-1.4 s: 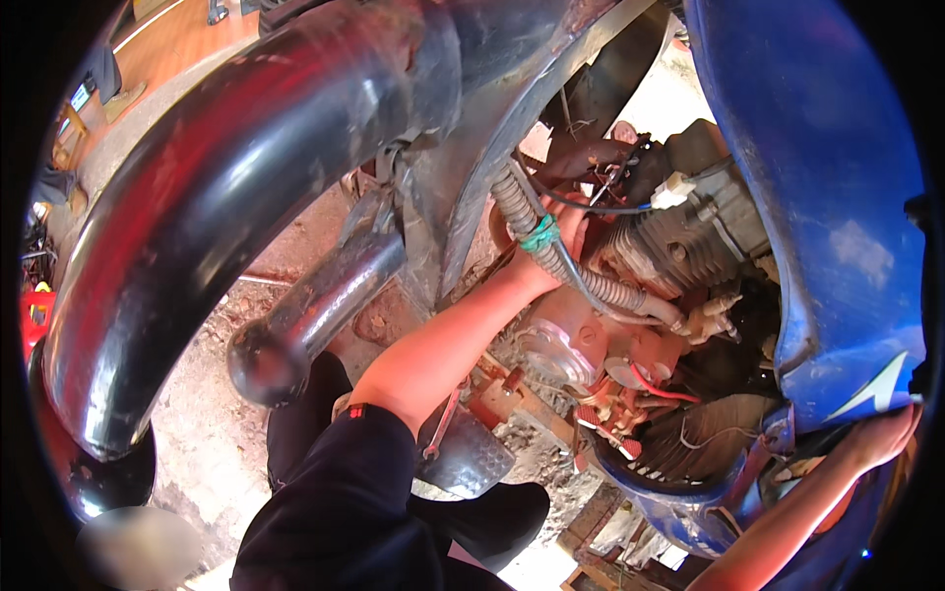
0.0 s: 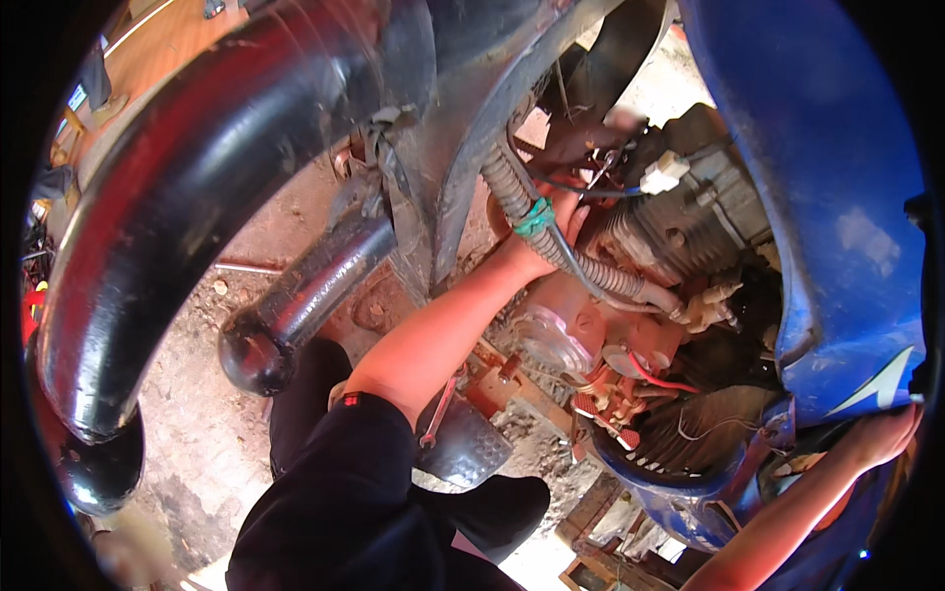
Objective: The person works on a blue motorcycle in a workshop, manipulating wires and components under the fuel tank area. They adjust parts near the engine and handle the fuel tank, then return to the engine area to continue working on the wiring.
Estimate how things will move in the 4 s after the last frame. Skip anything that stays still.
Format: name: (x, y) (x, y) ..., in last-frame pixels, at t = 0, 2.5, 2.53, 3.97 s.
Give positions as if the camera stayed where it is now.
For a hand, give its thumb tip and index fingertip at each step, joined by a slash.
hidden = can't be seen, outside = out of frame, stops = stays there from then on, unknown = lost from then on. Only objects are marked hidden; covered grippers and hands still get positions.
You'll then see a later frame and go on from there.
left hand: (583, 207)/(588, 185) (572, 197)/(571, 187) (575, 198)/(576, 191) (567, 178)/(564, 176)

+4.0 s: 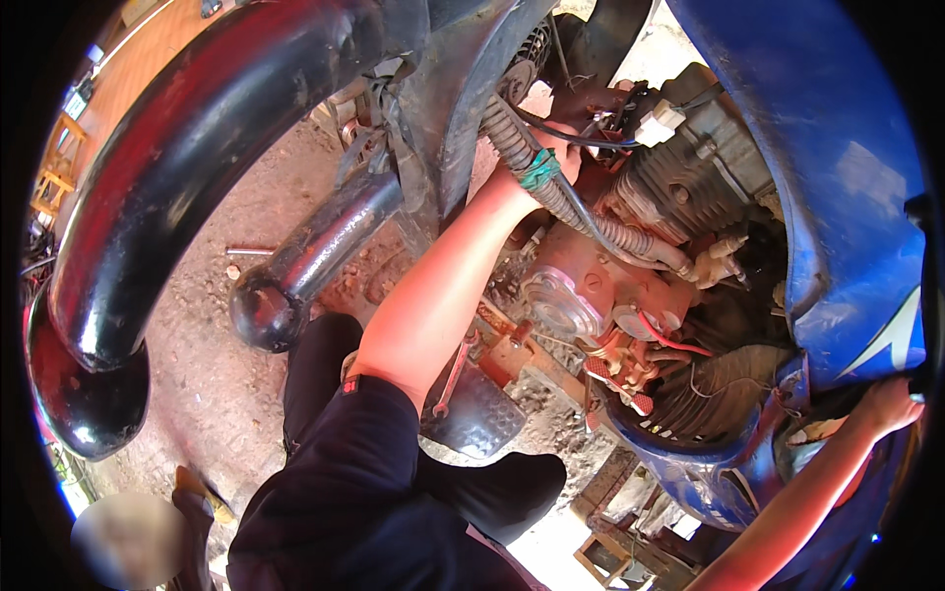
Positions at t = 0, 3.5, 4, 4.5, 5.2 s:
left hand: (571, 147)/(568, 145) (573, 155)/(600, 131) (594, 155)/(593, 143) (588, 161)/(592, 143) (602, 155)/(611, 151)

